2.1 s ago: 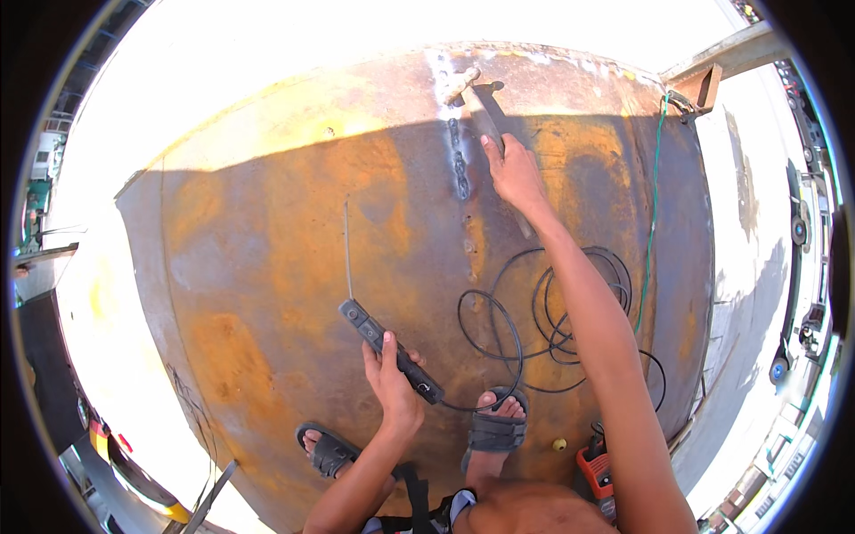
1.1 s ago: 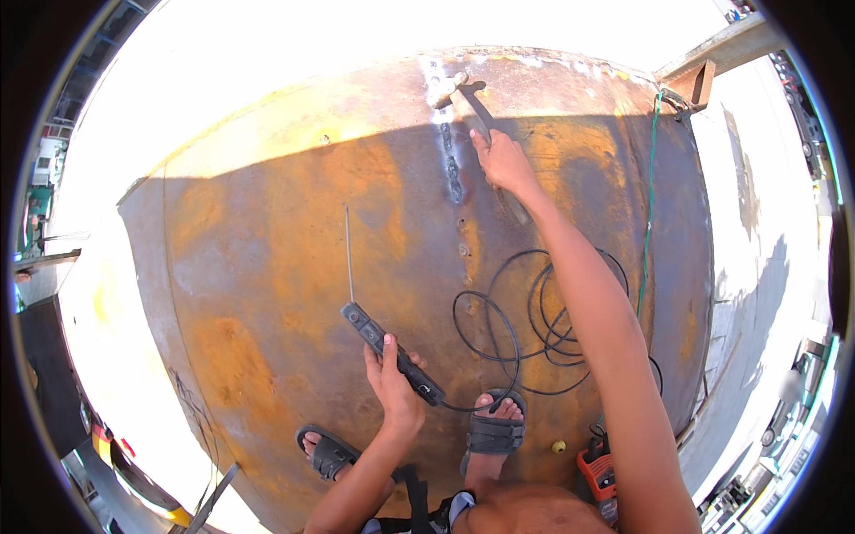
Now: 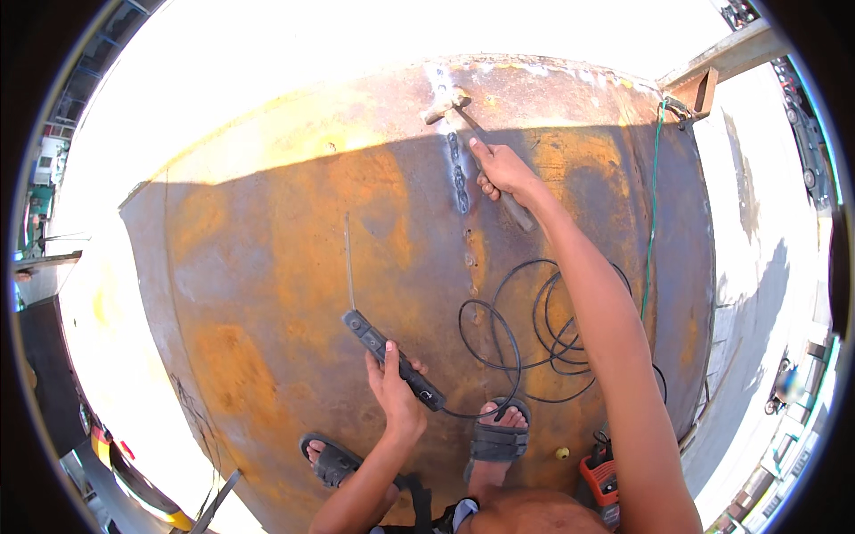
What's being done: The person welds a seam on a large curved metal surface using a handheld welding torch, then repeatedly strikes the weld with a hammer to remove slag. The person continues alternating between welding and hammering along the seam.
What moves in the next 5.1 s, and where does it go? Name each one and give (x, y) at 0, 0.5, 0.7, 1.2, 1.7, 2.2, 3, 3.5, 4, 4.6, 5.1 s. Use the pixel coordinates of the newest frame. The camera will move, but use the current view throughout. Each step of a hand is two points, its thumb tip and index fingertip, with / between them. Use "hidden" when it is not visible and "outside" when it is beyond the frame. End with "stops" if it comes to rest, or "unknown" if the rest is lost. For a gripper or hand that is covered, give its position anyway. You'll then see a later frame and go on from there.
wooden-handled ball-peen hammer: (473, 146) (502, 106) (481, 115) (468, 109) (490, 94) (494, 97) (492, 87) (543, 154) (623, 189) (499, 129) (500, 103)
black welding electrode holder with rod: (390, 359) (384, 356) (379, 358) (379, 362) (386, 359) (384, 357) (385, 353) (375, 339) (362, 365) stops
left hand: (387, 341)/(389, 342) (381, 339)/(382, 341) (376, 340)/(378, 342) (377, 344)/(377, 345) (381, 342)/(383, 344) (379, 339)/(381, 339) (380, 335)/(382, 334) (371, 323)/(370, 318) (357, 353)/(344, 340) stops
right hand: (473, 138)/(487, 157) (491, 122)/(497, 141) (483, 124)/(490, 142) (469, 121)/(485, 136) (497, 110)/(507, 117) (489, 115)/(489, 128) (486, 104)/(500, 101) (556, 179)/(569, 195) (627, 206)/(622, 229) (521, 147)/(530, 145) (524, 125)/(535, 131)

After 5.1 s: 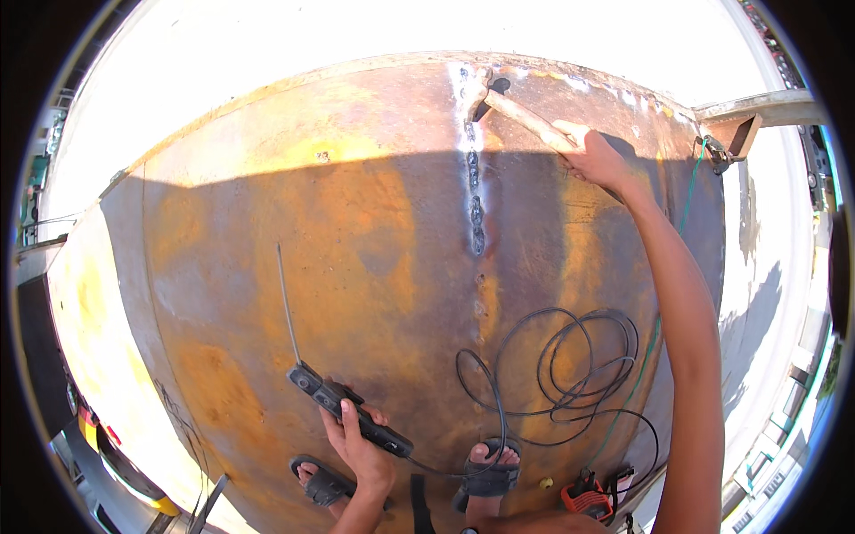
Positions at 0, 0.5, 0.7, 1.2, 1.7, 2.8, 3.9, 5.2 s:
wooden-handled ball-peen hammer: (524, 117) (522, 146) (521, 109) (521, 161) (506, 107) (494, 81) (633, 277) (633, 277)
black welding electrode holder with rod: (346, 409) (342, 415) (347, 411) (351, 405) (354, 412) (361, 412) (457, 421) (494, 354)
left hand: (342, 399)/(327, 378) (337, 408)/(323, 384) (346, 403)/(330, 380) (349, 395)/(341, 374) (352, 404)/(341, 379) (362, 404)/(347, 379) (479, 420)/(441, 394) (479, 395)/(466, 335)
right hand: (548, 146)/(557, 153) (545, 170)/(551, 158) (536, 134)/(541, 126) (536, 189)/(552, 194) (515, 139)/(537, 143) (498, 96)/(513, 102) (524, 454)/(534, 413) (497, 386)/(515, 348)

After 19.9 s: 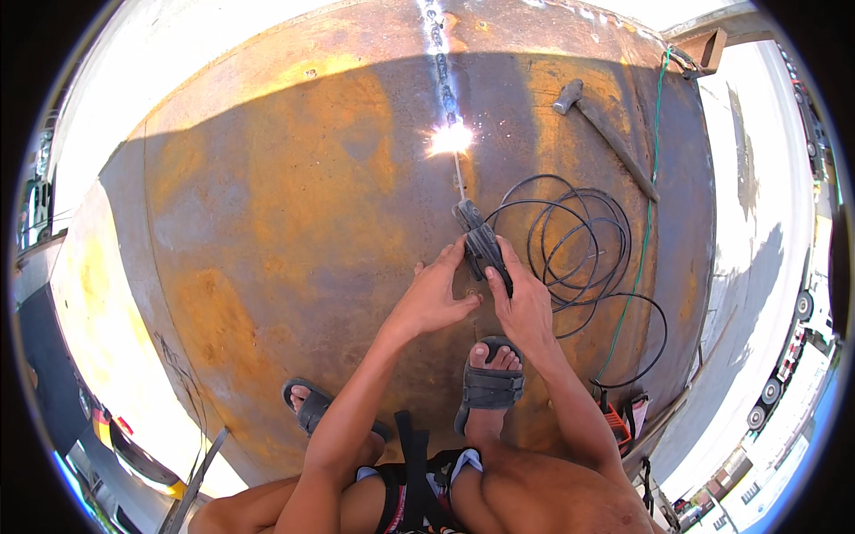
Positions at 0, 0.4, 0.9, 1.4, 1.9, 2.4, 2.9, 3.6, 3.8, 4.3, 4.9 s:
wooden-handled ball-peen hammer: (607, 136) (607, 136) (607, 136) (607, 136) (607, 136) (607, 136) (607, 136) (563, 152) (543, 141) (499, 188) (508, 167)
black welding electrode holder with rod: (481, 243) (481, 244) (480, 246) (481, 246) (480, 247) (491, 246) (412, 317) (336, 344) (327, 338) (338, 336) (350, 326)
left hand: (475, 298)/(458, 234) (475, 299)/(459, 234) (476, 301)/(458, 235) (476, 301)/(459, 237) (477, 301)/(460, 237) (487, 294)/(466, 230) (434, 294)/(407, 291) (355, 320)/(334, 312) (342, 312)/(322, 305) (355, 310)/(335, 303) (367, 303)/(346, 294)
right hand: (489, 271)/(502, 236) (489, 271)/(502, 236) (488, 273)/(501, 237) (489, 274)/(501, 238) (489, 274)/(501, 238) (495, 274)/(516, 235) (500, 337)/(488, 294) (574, 197)/(590, 165) (542, 199)/(554, 176) (521, 216)/(540, 205) (523, 209)/(540, 207)

